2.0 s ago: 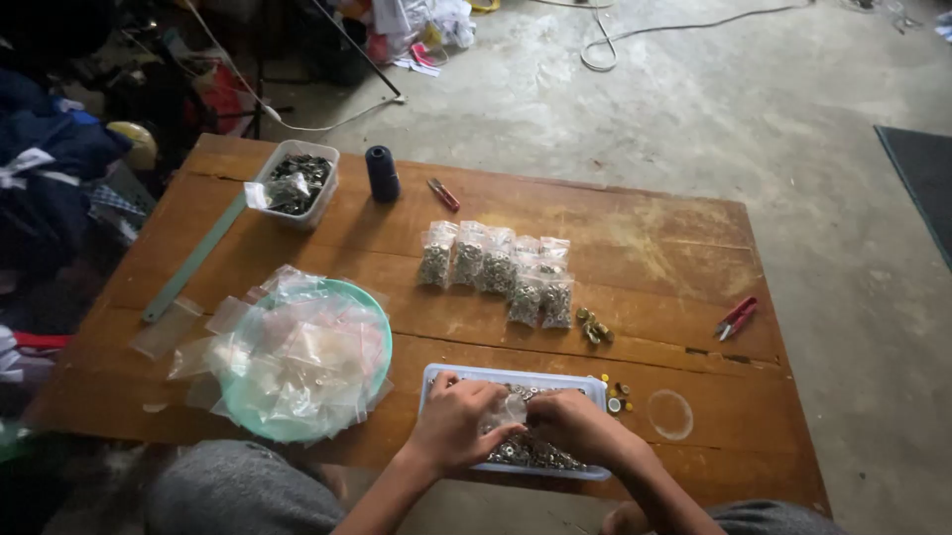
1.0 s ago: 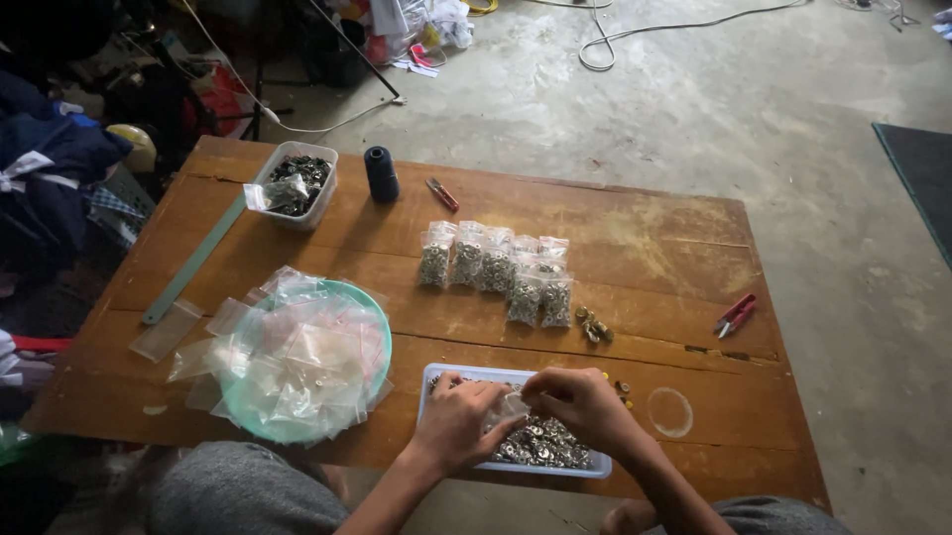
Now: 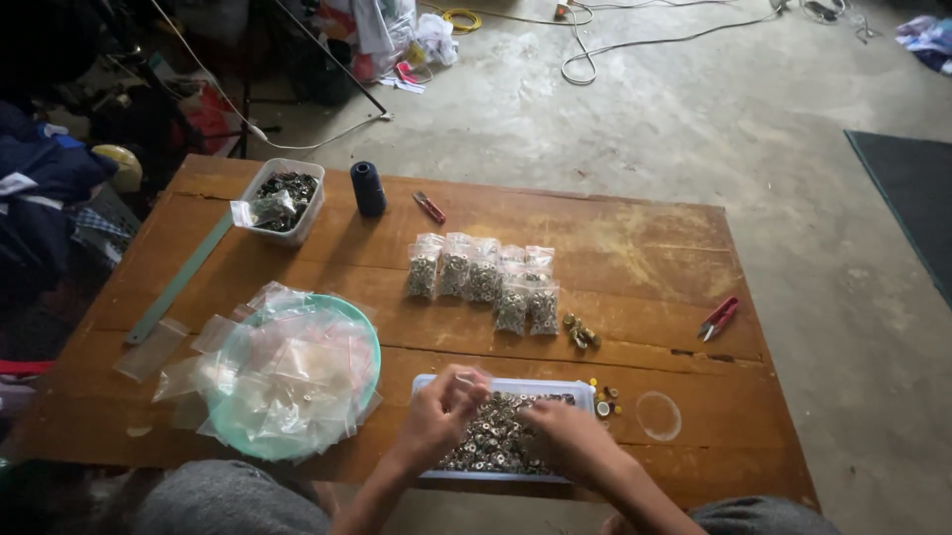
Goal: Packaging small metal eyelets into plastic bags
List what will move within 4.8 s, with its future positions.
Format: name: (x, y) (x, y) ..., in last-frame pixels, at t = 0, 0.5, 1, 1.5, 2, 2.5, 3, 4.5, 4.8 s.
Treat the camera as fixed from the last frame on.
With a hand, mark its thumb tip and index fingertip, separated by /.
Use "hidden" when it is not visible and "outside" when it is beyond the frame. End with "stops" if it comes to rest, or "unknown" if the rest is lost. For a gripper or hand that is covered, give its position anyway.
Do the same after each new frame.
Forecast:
small clear plastic zip bag: (469, 391) (481, 401) (504, 421) (510, 426) (496, 422) (519, 443) (504, 405) (513, 444) (475, 414)
left hand: (485, 391)/(487, 389) (505, 413)/(498, 401) (522, 437)/(506, 410) (521, 446)/(513, 411) (518, 430)/(501, 412) (538, 462)/(520, 420) (520, 425)/(506, 390) (521, 465)/(520, 432) (498, 418)/(487, 402)
right hand: (522, 439)/(514, 421) (533, 417)/(538, 426) (519, 417)/(525, 416) (525, 423)/(523, 415) (572, 460)/(539, 428) (533, 467)/(516, 439) (529, 421)/(540, 423) (518, 459)/(518, 452) (545, 440)/(528, 414)

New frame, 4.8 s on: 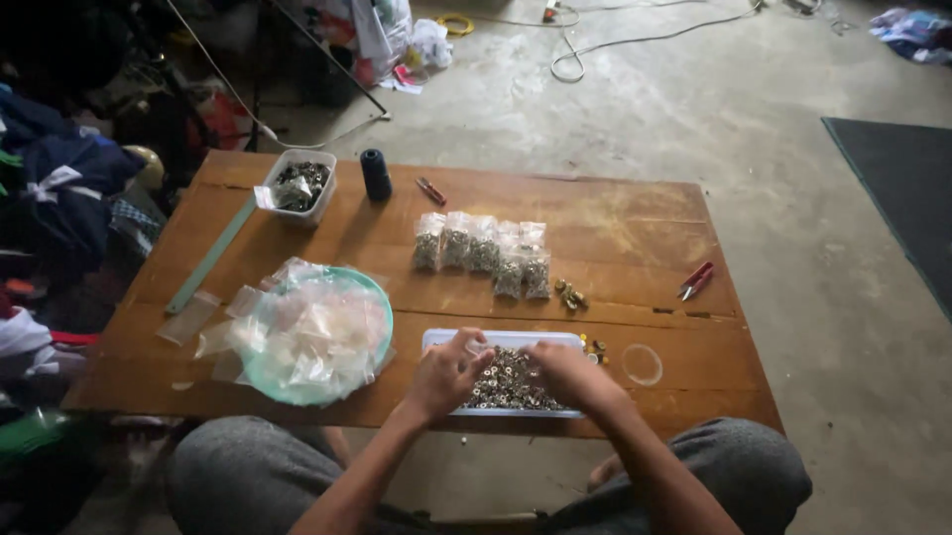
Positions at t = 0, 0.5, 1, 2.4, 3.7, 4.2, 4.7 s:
small clear plastic zip bag: (476, 351) (489, 351) (491, 353) (502, 366) (476, 332) (478, 338) (492, 350)
left hand: (495, 352)/(486, 342) (513, 361)/(495, 339) (510, 364)/(495, 336) (511, 382)/(506, 359) (499, 329)/(495, 323) (493, 342)/(485, 323) (500, 361)/(493, 341)
right hand: (538, 377)/(522, 355) (516, 386)/(507, 377) (514, 368)/(515, 362) (522, 361)/(520, 350) (484, 385)/(489, 362) (520, 376)/(506, 372) (515, 344)/(508, 337)

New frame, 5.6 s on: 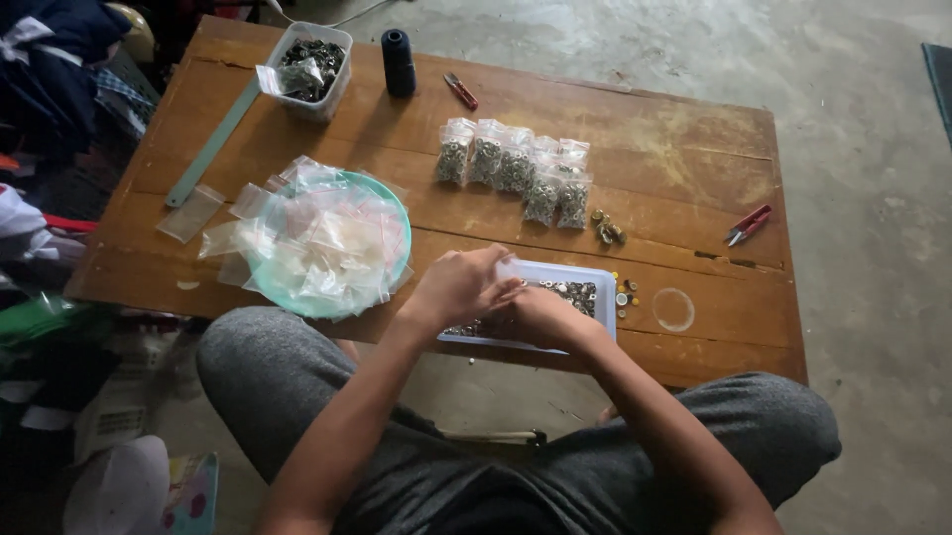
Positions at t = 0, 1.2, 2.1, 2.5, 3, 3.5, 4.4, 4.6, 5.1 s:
small clear plastic zip bag: (506, 272) (518, 285) (523, 286) (521, 289) (526, 291) (523, 287) (526, 288) (527, 292) (526, 304)
left hand: (513, 284)/(507, 260) (522, 299)/(518, 274) (531, 302)/(523, 278) (529, 301)/(523, 279) (530, 304)/(525, 281) (527, 302)/(524, 279) (525, 302)/(520, 279) (527, 307)/(526, 287) (527, 317)/(528, 292)
right hand: (498, 325)/(494, 322) (557, 280)/(549, 274) (533, 315)/(521, 304) (560, 310)/(540, 308) (560, 294)/(562, 281) (559, 290)/(555, 281) (562, 298)/(556, 293) (558, 287)/(554, 278) (542, 298)/(532, 290)

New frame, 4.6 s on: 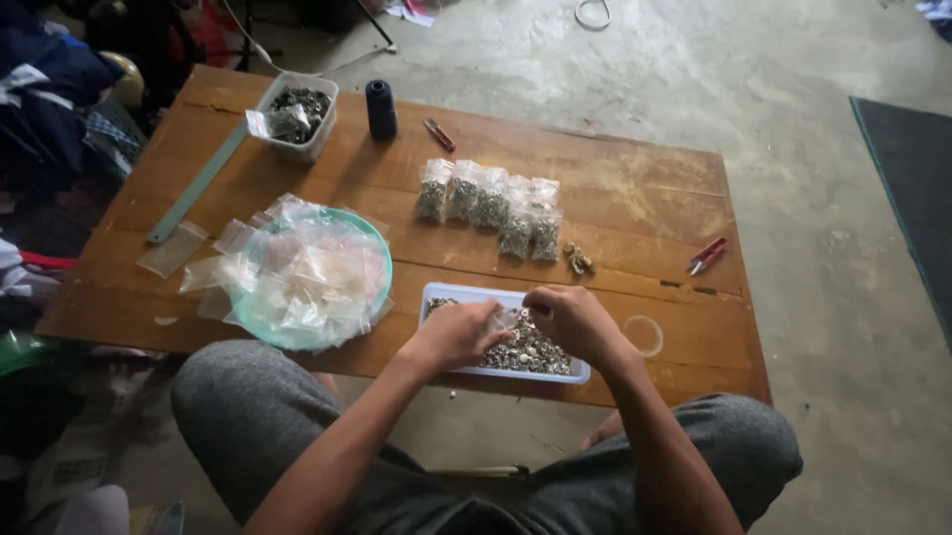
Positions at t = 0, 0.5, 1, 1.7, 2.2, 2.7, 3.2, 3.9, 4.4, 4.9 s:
small clear plastic zip bag: (503, 321) (503, 333) (512, 327) (502, 309) (488, 302) (495, 314) (495, 315) (493, 305) (501, 320) (501, 325)
left hand: (503, 336)/(502, 316) (503, 345)/(504, 321) (510, 339)/(507, 320) (513, 319)/(503, 298) (505, 318)/(487, 287) (501, 326)/(493, 303) (510, 335)/(498, 301) (523, 326)/(516, 306) (514, 326)/(521, 302) (510, 319)/(522, 303)
right hand: (532, 316)/(528, 307) (517, 327)/(508, 318) (527, 323)/(518, 310) (544, 328)/(546, 317) (520, 342)/(511, 334) (523, 335)/(530, 321) (530, 321)/(527, 313) (525, 314)/(524, 296) stops

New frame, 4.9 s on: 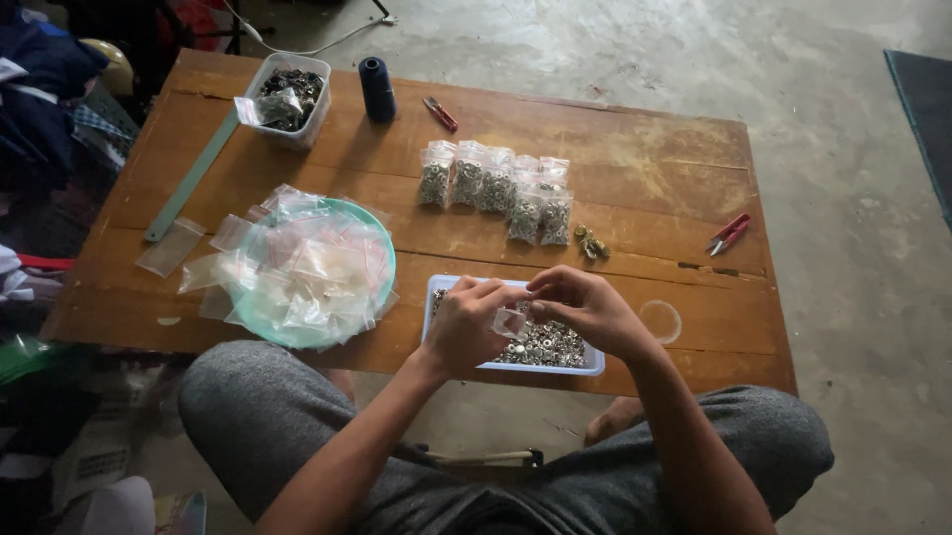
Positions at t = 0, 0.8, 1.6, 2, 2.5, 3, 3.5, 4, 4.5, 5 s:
small clear plastic zip bag: (509, 321) (507, 321) (514, 319) (494, 294) (492, 288) (509, 305) (505, 304) (500, 305) stops
left hand: (518, 315)/(530, 298) (521, 312)/(535, 293) (537, 334)/(520, 313) (533, 310)/(511, 283) (516, 304)/(493, 283) (518, 321)/(511, 292) (525, 320)/(524, 294) (522, 323)/(522, 296) (526, 332)/(523, 309) (511, 333)/(506, 300)
right hand: (532, 309)/(528, 287) (537, 303)/(527, 300) (530, 314)/(520, 301) (551, 327)/(552, 307) (547, 340)/(543, 346) (545, 302)/(537, 289) (528, 318)/(521, 301) (460, 332)/(465, 325) (548, 322)/(545, 318) (533, 298)/(524, 292)

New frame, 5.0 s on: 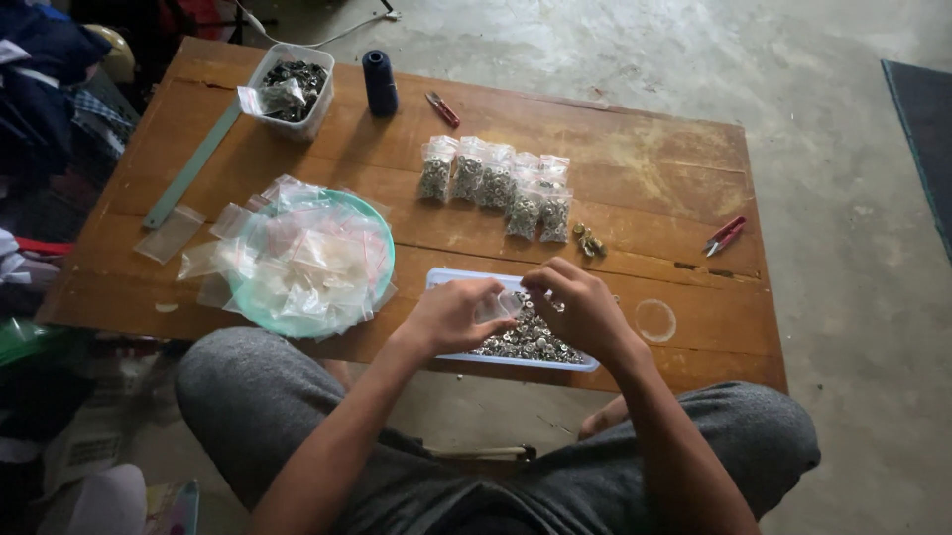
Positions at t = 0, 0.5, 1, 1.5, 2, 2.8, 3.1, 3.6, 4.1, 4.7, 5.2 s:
small clear plastic zip bag: (498, 306) (499, 302) (498, 304) (497, 305) (498, 307) (502, 315) (503, 301) (495, 287) (499, 306) stops
left hand: (509, 327)/(504, 295) (512, 322)/(506, 294) (512, 325)/(505, 292) (510, 324)/(504, 293) (510, 327)/(504, 297) (515, 334)/(512, 308) (520, 319)/(519, 302) (518, 298)/(517, 285) (518, 321)/(509, 302) (524, 322)/(513, 307) (524, 317)/(514, 294)
right hand: (531, 293)/(522, 287) (529, 331)/(531, 310) (522, 331)/(522, 336) (543, 314)/(538, 308) (536, 310)/(530, 304) (520, 308)/(520, 297) (532, 294)/(526, 283) (484, 318)/(481, 304) (529, 305)/(526, 285) (541, 294)/(534, 287) (546, 316)/(540, 309)

